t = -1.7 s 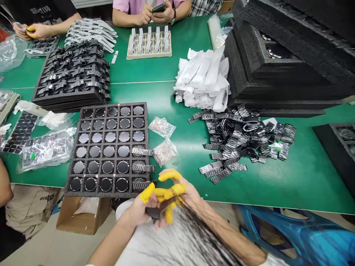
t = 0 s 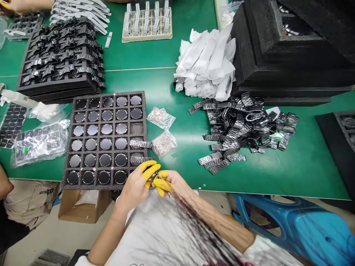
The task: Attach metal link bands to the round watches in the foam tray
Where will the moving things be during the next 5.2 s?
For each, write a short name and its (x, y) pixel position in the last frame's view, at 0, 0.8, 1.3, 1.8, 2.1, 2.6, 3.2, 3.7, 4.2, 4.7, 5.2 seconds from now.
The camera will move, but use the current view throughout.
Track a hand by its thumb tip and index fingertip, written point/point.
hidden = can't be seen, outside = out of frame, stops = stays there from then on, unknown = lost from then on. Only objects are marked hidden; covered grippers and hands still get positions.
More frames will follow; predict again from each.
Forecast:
round black watch: (153, 177) (149, 180) (113, 178) (145, 182) (145, 182) (145, 181) (148, 184) (149, 186) (150, 180) stops
black metal link band: (158, 180) (155, 183) (143, 187) (146, 196) (146, 195) (151, 174) (153, 176) (151, 197) (155, 182) stops
left hand: (145, 179)/(160, 166) (153, 183)/(160, 171) (124, 175)/(121, 171) (153, 184)/(151, 172) (152, 184)/(150, 171) (149, 180)/(148, 167) (144, 184)/(149, 168) (159, 188)/(159, 178) (141, 182)/(156, 168) stops
right hand: (152, 182)/(158, 188) (154, 177)/(153, 183) (150, 192)/(151, 193) (171, 140)/(170, 139) (174, 135)/(171, 137) (167, 168)/(164, 162) (160, 173)/(159, 168) (158, 185)/(158, 173) (154, 188)/(152, 194) (154, 182)/(154, 190) (150, 189)/(152, 192)

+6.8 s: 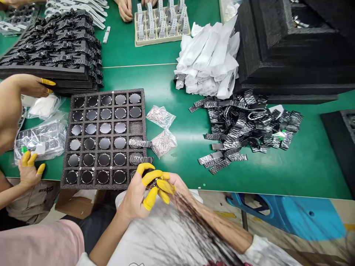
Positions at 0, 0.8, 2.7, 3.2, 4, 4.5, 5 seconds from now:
round black watch: (152, 183) (152, 184) (135, 126) stops
black metal link band: hidden (160, 182) (140, 125) stops
black metal link band: hidden hidden (208, 96) (164, 163) (145, 185) (147, 186) (152, 184)
left hand: (155, 188)/(162, 173) (151, 189)/(153, 169) unknown
right hand: (158, 183)/(155, 188) (155, 194)/(149, 172) (216, 85)/(223, 83) (161, 168)/(161, 164) (171, 135)/(169, 136) (174, 135)/(171, 135) (161, 174)/(162, 171)

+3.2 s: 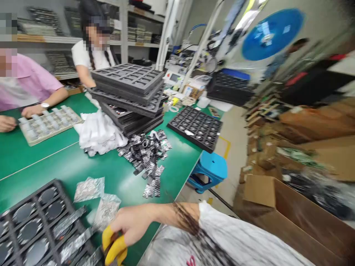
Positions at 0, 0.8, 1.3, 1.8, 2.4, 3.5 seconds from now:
black metal link band: (113, 245) outside outside outside outside outside
right hand: (112, 256)/(110, 252) (114, 200)/(113, 203) (113, 201)/(112, 202) (115, 265)/(113, 260) outside/(114, 256) (124, 249)/(114, 253)

